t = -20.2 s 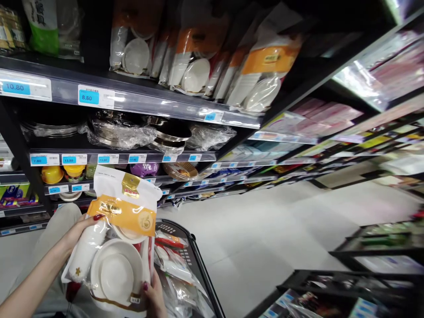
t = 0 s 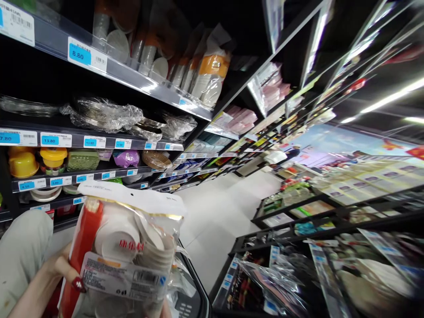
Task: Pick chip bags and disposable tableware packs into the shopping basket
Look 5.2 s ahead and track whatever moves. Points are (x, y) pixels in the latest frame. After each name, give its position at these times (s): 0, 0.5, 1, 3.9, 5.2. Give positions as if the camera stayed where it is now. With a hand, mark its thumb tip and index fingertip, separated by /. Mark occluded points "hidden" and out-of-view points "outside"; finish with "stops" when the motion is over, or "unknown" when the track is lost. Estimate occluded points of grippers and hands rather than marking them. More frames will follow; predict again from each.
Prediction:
disposable tableware pack with orange label: (125, 256) (131, 272) (115, 256) (98, 233) (111, 230)
left hand: (75, 288)/(98, 250) (70, 302)/(81, 280) (87, 255)/(100, 236) (65, 209)/(70, 207) (87, 211)/(90, 213)

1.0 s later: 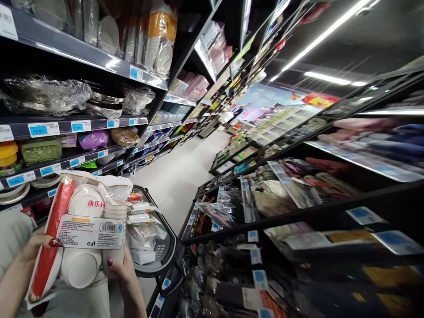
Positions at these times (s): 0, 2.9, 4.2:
disposable tableware pack with orange label: (83, 234) (62, 221) (79, 213)
left hand: (55, 242)/(68, 222) (19, 209)/(32, 204) (52, 204)/(59, 204)
right hand: (110, 259)/(104, 236) (87, 218)/(87, 202) (101, 200)/(97, 192)

